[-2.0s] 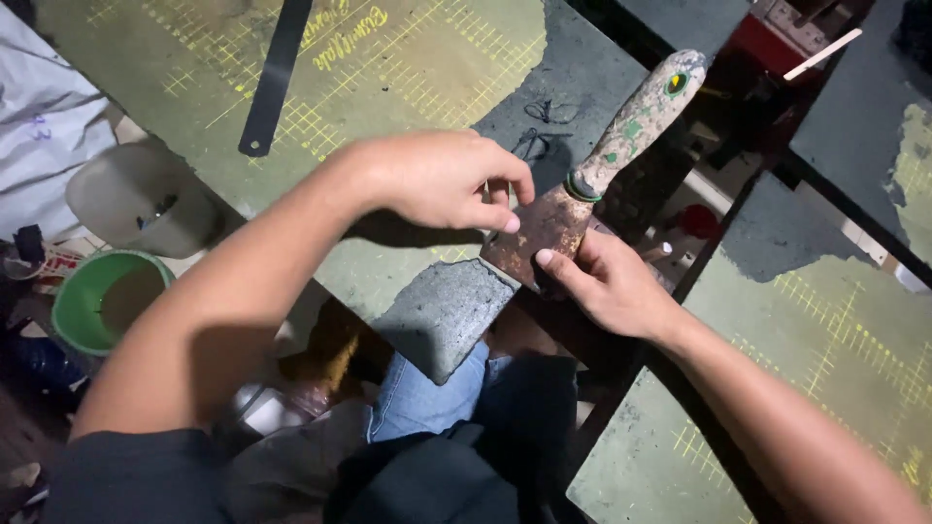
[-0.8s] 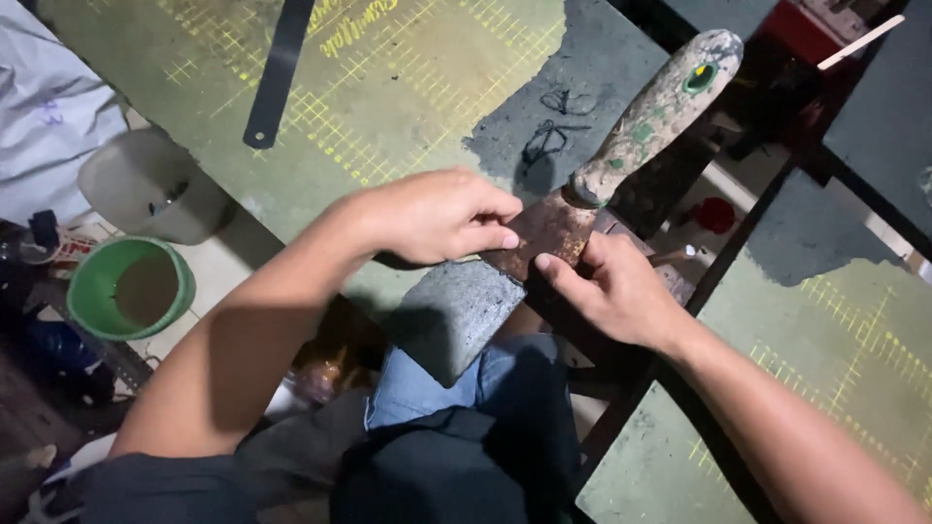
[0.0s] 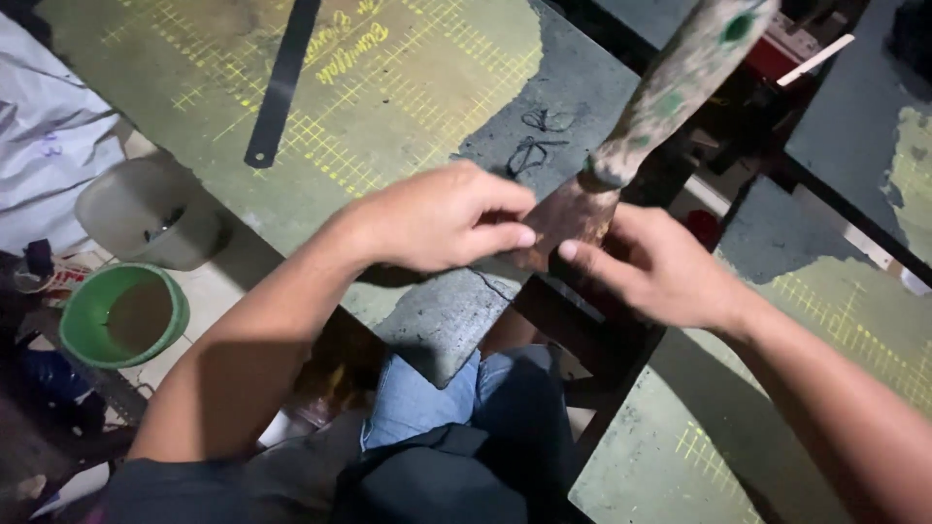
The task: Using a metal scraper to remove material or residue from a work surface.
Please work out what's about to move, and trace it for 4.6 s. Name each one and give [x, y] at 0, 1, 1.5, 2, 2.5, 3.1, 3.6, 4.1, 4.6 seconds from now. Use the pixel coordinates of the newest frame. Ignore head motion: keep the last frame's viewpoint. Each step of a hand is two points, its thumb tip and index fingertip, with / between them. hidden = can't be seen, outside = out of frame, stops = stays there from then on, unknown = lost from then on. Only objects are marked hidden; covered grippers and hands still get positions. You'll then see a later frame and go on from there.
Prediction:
rusty metal scraper with mottled green handle: [613, 162] [594, 183] [584, 190] [593, 189] [595, 190] [580, 198] [641, 179] [601, 179] [599, 185]
left hand: [521, 239]/[513, 257] [506, 246]/[503, 245] [500, 251]/[491, 252] [504, 243]/[503, 247] [503, 244]/[496, 250] [494, 254]/[490, 265] [534, 242]/[533, 247] [515, 238]/[510, 239] [521, 235]/[535, 229]
right hand: [547, 247]/[559, 252] [543, 261]/[555, 283] [542, 270]/[564, 291] [540, 261]/[558, 287] [543, 264]/[567, 287] [534, 277]/[560, 299] [571, 268]/[585, 293] [547, 256]/[551, 271] [538, 258]/[551, 271]

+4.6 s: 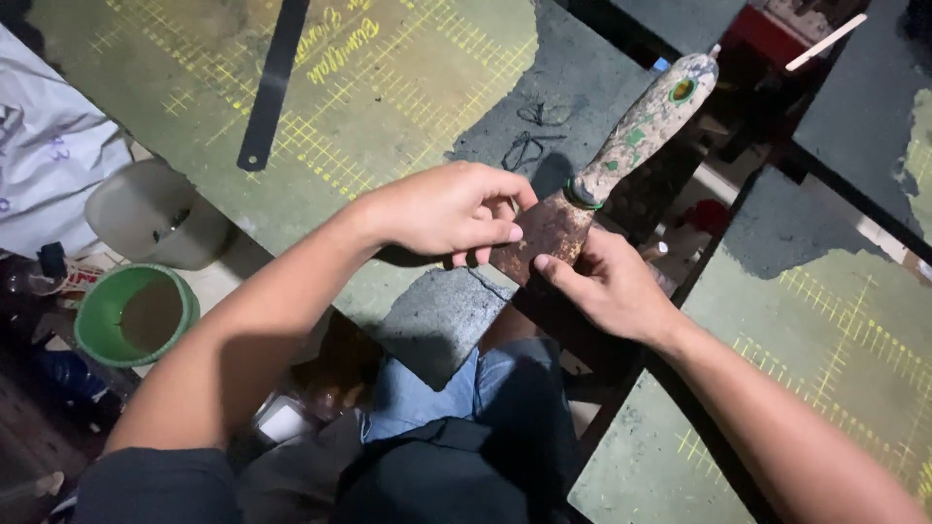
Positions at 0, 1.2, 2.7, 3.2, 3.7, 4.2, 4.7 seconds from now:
rusty metal scraper with mottled green handle: [594, 179] [614, 195] [607, 192] [601, 199] [599, 194] [624, 183] [643, 225]
left hand: [515, 232]/[530, 225] [536, 246]/[541, 247] [527, 257]/[513, 257] [521, 268]/[509, 262] [520, 267]/[506, 260] [533, 262]/[519, 259] [550, 281]/[532, 273]
right hand: [533, 255]/[547, 268] [546, 281]/[568, 299] [558, 264]/[575, 283] [544, 259]/[564, 278] [542, 253]/[559, 274] [555, 258]/[578, 281] [582, 286]/[600, 309]

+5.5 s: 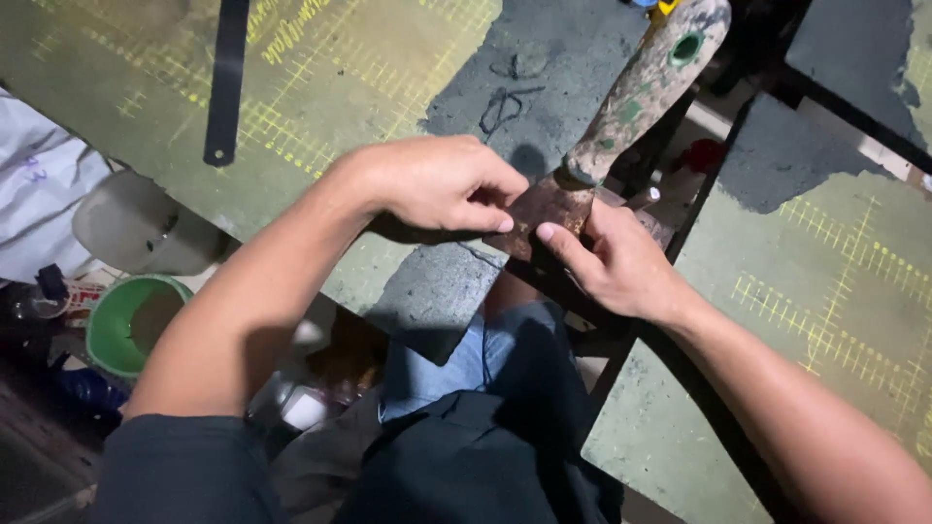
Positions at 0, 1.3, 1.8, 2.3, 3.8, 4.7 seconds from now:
rusty metal scraper with mottled green handle: [590, 159] [557, 137] [576, 148] [559, 119] [544, 151] [559, 138]
left hand: [513, 228]/[496, 227] [476, 214]/[476, 217] [489, 221]/[485, 229] [482, 206]/[478, 211] [467, 217]/[459, 226] [479, 214]/[477, 216]
right hand: [537, 218]/[562, 230] [511, 203]/[537, 230] [532, 231]/[546, 260] [517, 188]/[541, 210] [509, 217]/[532, 234] [515, 207]/[537, 226]

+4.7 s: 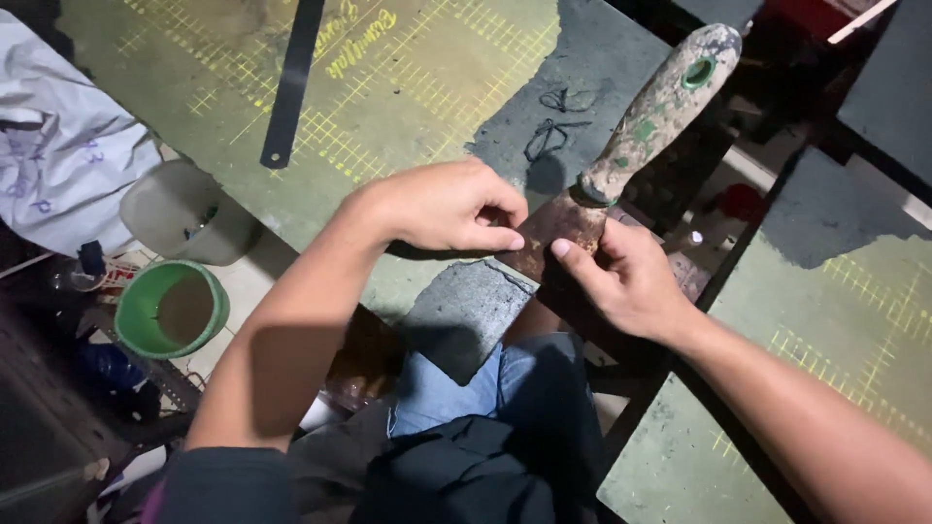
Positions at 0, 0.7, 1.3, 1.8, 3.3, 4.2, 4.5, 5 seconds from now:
rusty metal scraper with mottled green handle: [603, 176] [597, 172] [600, 165] [601, 170] [550, 117] [507, 138] [508, 143] [493, 124]
left hand: [516, 242]/[513, 243] [512, 234]/[502, 240] [515, 234]/[506, 239] [512, 238]/[496, 248] [473, 212]/[469, 218] [457, 233]/[442, 240] [457, 234]/[441, 247] [457, 225]/[444, 241]
right hand: [553, 239]/[572, 259] [547, 233]/[569, 253] [554, 227]/[576, 250] [555, 240]/[575, 259] [509, 198]/[529, 210] [471, 216]/[503, 224] [471, 220]/[502, 235] [483, 208]/[504, 207]

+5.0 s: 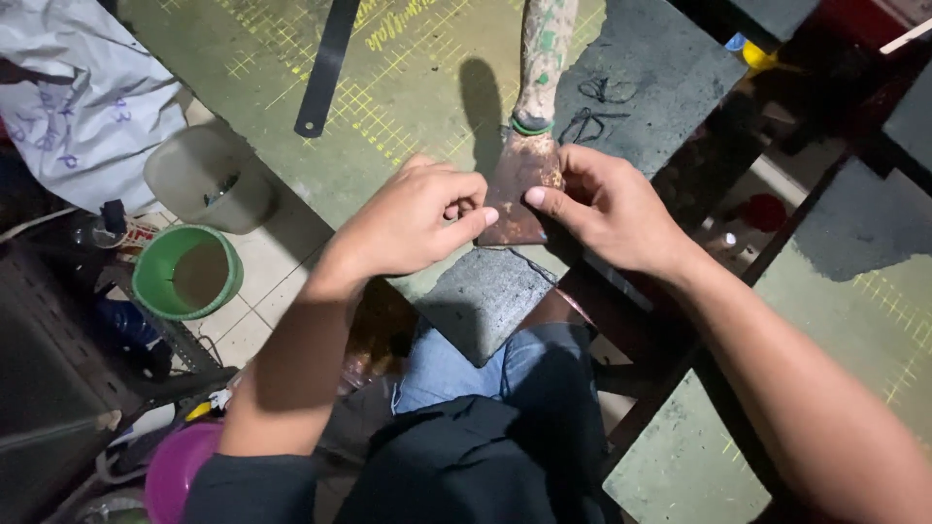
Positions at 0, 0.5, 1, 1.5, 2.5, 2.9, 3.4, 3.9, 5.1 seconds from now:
rusty metal scraper with mottled green handle: [534, 108] [519, 114] [524, 125] [540, 134] [594, 120] [585, 131] [592, 124] [588, 118] [594, 125]
left hand: [487, 208]/[473, 224] [480, 218]/[459, 224] [477, 224]/[455, 235] [483, 218]/[466, 232] [529, 215]/[515, 224] [521, 225]/[508, 235] [525, 216]/[517, 226] stops
right hand: [516, 192]/[536, 194] [501, 193]/[525, 198] [506, 202]/[529, 205] [520, 207]/[533, 215] [563, 183]/[580, 208] [564, 202]/[577, 221] [570, 191]/[584, 211] [557, 184]/[571, 205] [567, 200]/[578, 224]

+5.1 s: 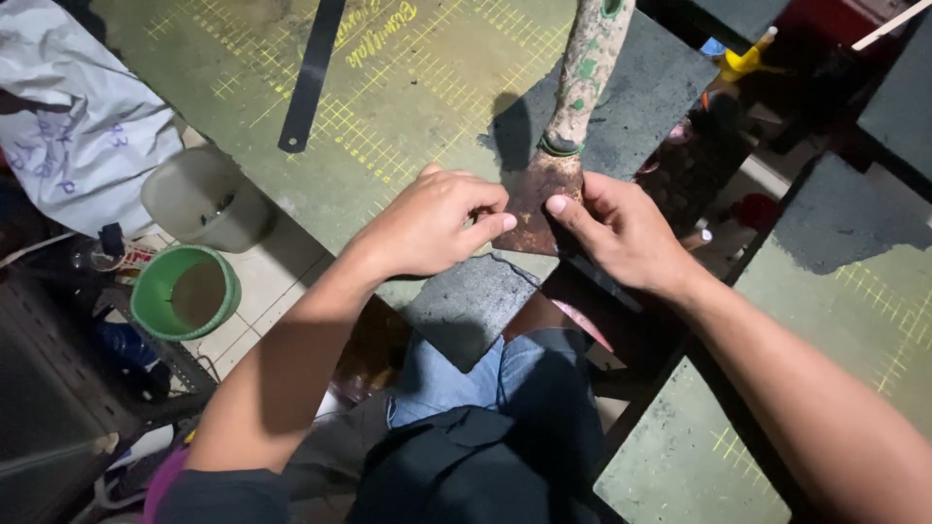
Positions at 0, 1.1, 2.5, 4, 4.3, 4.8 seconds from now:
rusty metal scraper with mottled green handle: [566, 128] [573, 139] [573, 149] [625, 112] [627, 133] [586, 116]
left hand: [502, 218]/[491, 234] [508, 223]/[501, 243] [500, 223]/[493, 246] [520, 204]/[508, 233] [529, 212]/[497, 232] [499, 184]/[487, 174]
right hand: [546, 202]/[558, 226] [556, 209]/[574, 230] [544, 217]/[562, 238] [577, 209]/[587, 231] [658, 132]/[634, 120] [599, 99]/[591, 75]

